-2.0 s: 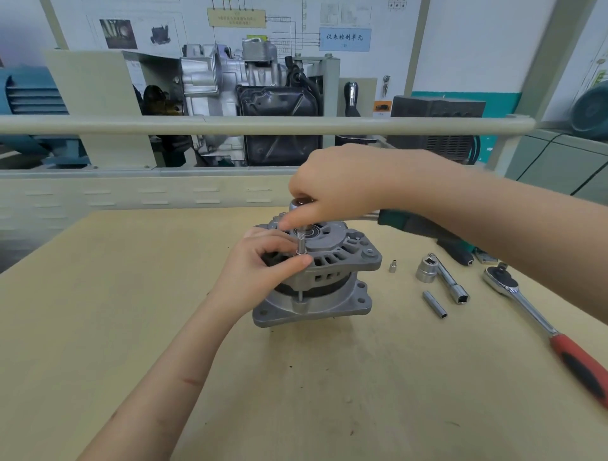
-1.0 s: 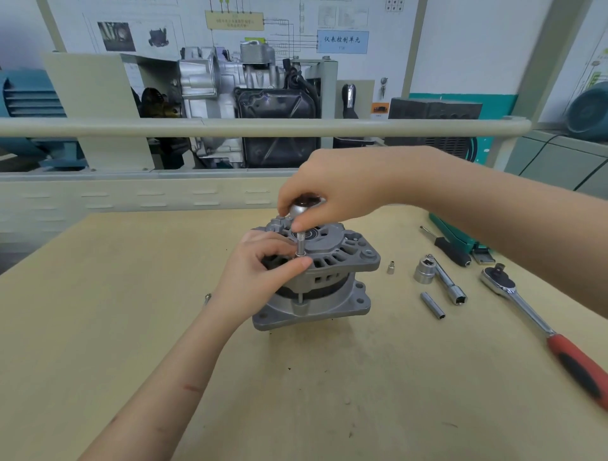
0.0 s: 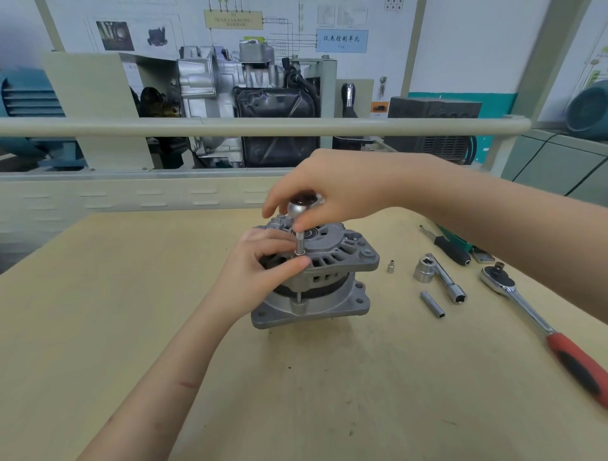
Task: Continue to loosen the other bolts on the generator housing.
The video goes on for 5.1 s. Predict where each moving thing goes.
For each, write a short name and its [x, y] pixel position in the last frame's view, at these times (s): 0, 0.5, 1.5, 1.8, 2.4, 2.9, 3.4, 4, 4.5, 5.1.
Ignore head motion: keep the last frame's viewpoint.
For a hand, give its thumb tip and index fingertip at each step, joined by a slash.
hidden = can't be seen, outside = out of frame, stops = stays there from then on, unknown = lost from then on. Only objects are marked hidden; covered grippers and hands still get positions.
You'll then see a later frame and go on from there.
green-handled ratchet wrench with socket: [302, 202] [301, 205] [304, 204] [302, 202] [302, 202] [302, 202] [297, 204] [298, 203] [369, 220] [366, 221]
left hand: [310, 259]/[308, 255] [308, 259]/[302, 261] [308, 258]/[303, 259] [307, 259]/[303, 259] [307, 262]/[306, 257] [309, 261]/[301, 258] [308, 261]/[297, 260] [308, 260]/[300, 256] [310, 258]/[301, 261] [309, 259]/[301, 261]
right hand: [282, 225]/[254, 212] [282, 218]/[291, 201] [291, 226]/[316, 208] [290, 220]/[314, 216] [291, 220]/[300, 223] [291, 219]/[298, 216] [284, 219]/[304, 212] [282, 218]/[304, 211] [270, 222]/[313, 204] [266, 218]/[316, 203]

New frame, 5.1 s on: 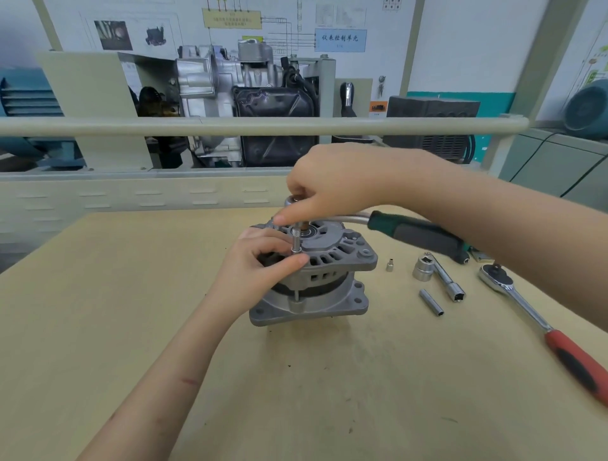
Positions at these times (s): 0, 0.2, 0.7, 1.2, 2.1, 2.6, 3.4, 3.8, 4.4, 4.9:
green-handled ratchet wrench with socket: [365, 220] [299, 203] [371, 212] [294, 195] [329, 194] [320, 187] [294, 195] [298, 196] [304, 199] [300, 202]
gray metal generator: [312, 270] [312, 270] [312, 270] [311, 269] [298, 266] [308, 269] [313, 268] stops
left hand: [309, 258]/[301, 259] [308, 260]/[310, 249] [307, 257]/[302, 258] [312, 245]/[286, 260] [295, 247]/[266, 258] [298, 258]/[289, 261] [309, 256]/[298, 268] [314, 258]/[297, 265] [312, 252]/[305, 265] [313, 254]/[306, 262]
right hand: [266, 217]/[316, 202] [282, 216]/[285, 211] [269, 219]/[316, 203] [282, 210]/[257, 186] [289, 198]/[300, 181] [302, 187]/[289, 194] [293, 199]/[282, 176] [289, 207]/[271, 197] [291, 216]/[277, 203] [288, 222]/[287, 203]

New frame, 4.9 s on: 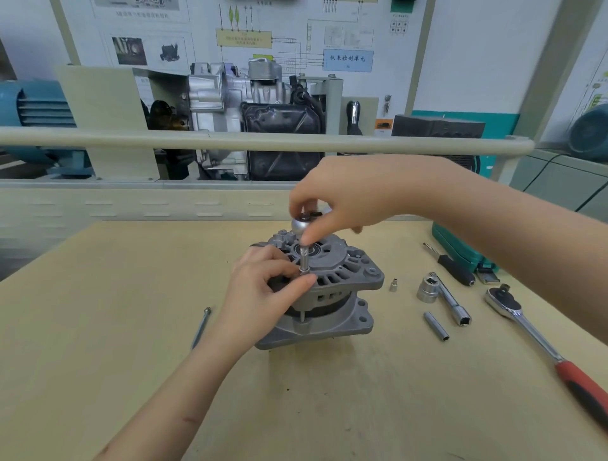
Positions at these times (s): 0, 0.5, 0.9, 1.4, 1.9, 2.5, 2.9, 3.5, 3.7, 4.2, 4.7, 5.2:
green-handled ratchet wrench with socket: [304, 221] [308, 221] [374, 227] [340, 261] [356, 230] [296, 211] [358, 224] [358, 232] [290, 216] [360, 225] [358, 221] [287, 215]
left hand: [316, 275]/[309, 283] [316, 272]/[314, 279] [315, 273]/[313, 274] [308, 263]/[277, 285] [298, 254]/[268, 279] [301, 256]/[268, 282] [309, 260]/[269, 284] [302, 260]/[268, 283] [306, 258]/[267, 284] [308, 262]/[270, 285] [299, 260]/[270, 283] [299, 258]/[267, 281]
right hand: [292, 242]/[291, 222] [298, 233]/[294, 221] [298, 236]/[312, 219] [266, 229]/[326, 214] [268, 229]/[310, 217] [289, 232]/[271, 224] [275, 232]/[313, 221] [268, 231]/[312, 214] [285, 227]/[283, 227] [274, 232]/[305, 219] [276, 232]/[312, 220] [282, 226]/[280, 225]

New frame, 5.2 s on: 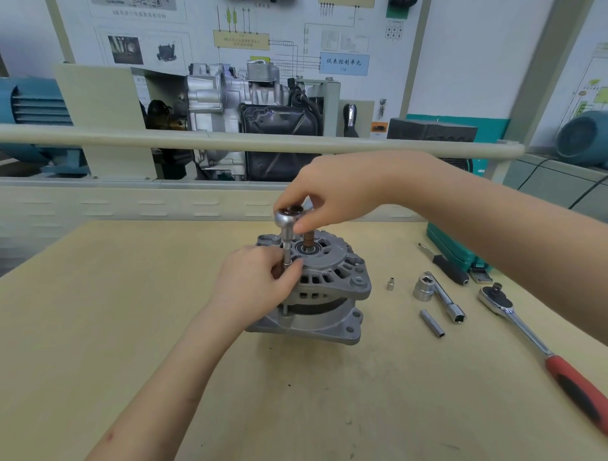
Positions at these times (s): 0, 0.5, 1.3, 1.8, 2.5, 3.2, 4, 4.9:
green-handled ratchet wrench with socket: [291, 214] [295, 215] [292, 213] [293, 214] [292, 214] [293, 216] [366, 219] [292, 214]
right hand: [286, 225]/[284, 224] [288, 226]/[285, 222] [286, 225]/[272, 219] [289, 226]/[282, 223] [287, 223]/[290, 226] [283, 225]/[299, 223] [275, 231]/[303, 220] [283, 226]/[273, 216]

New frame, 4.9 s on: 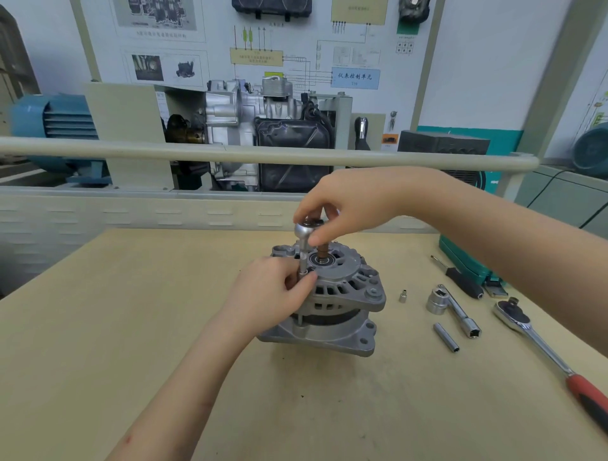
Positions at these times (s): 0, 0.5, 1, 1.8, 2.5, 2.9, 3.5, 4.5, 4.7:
green-handled ratchet wrench with socket: [308, 226] [309, 227] [376, 245] [312, 226] [309, 225] [374, 246] [368, 247] [302, 224] [302, 226]
right hand: [300, 238]/[289, 228] [301, 239]/[311, 239] [289, 242]/[334, 225] [305, 235]/[304, 236] [304, 236]/[289, 227] [290, 238]/[333, 222] [285, 240]/[326, 222] [300, 236]/[285, 232] [291, 237]/[300, 229]

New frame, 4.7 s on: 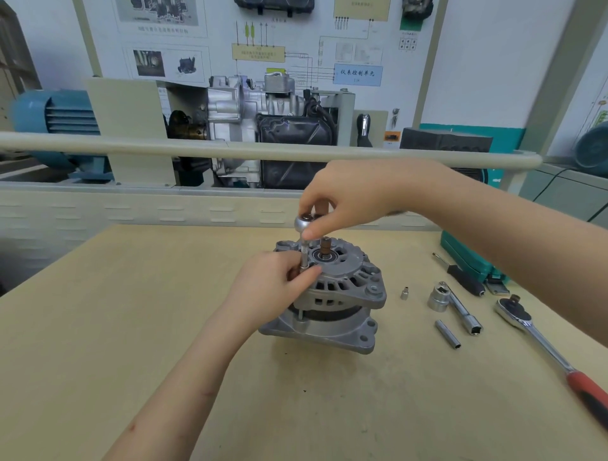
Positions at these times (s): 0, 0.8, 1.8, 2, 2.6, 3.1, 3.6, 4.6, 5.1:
green-handled ratchet wrench with socket: [305, 221] [368, 244] [315, 218] [377, 236] [307, 220] [314, 217] [317, 217] [373, 231] [307, 219]
right hand: [295, 233]/[303, 225] [287, 232]/[335, 218] [305, 232]/[299, 232] [293, 232]/[329, 219] [295, 231]/[310, 221] [300, 229]/[299, 224] [305, 229]/[310, 228] [290, 231]/[320, 220] [293, 233]/[309, 220]

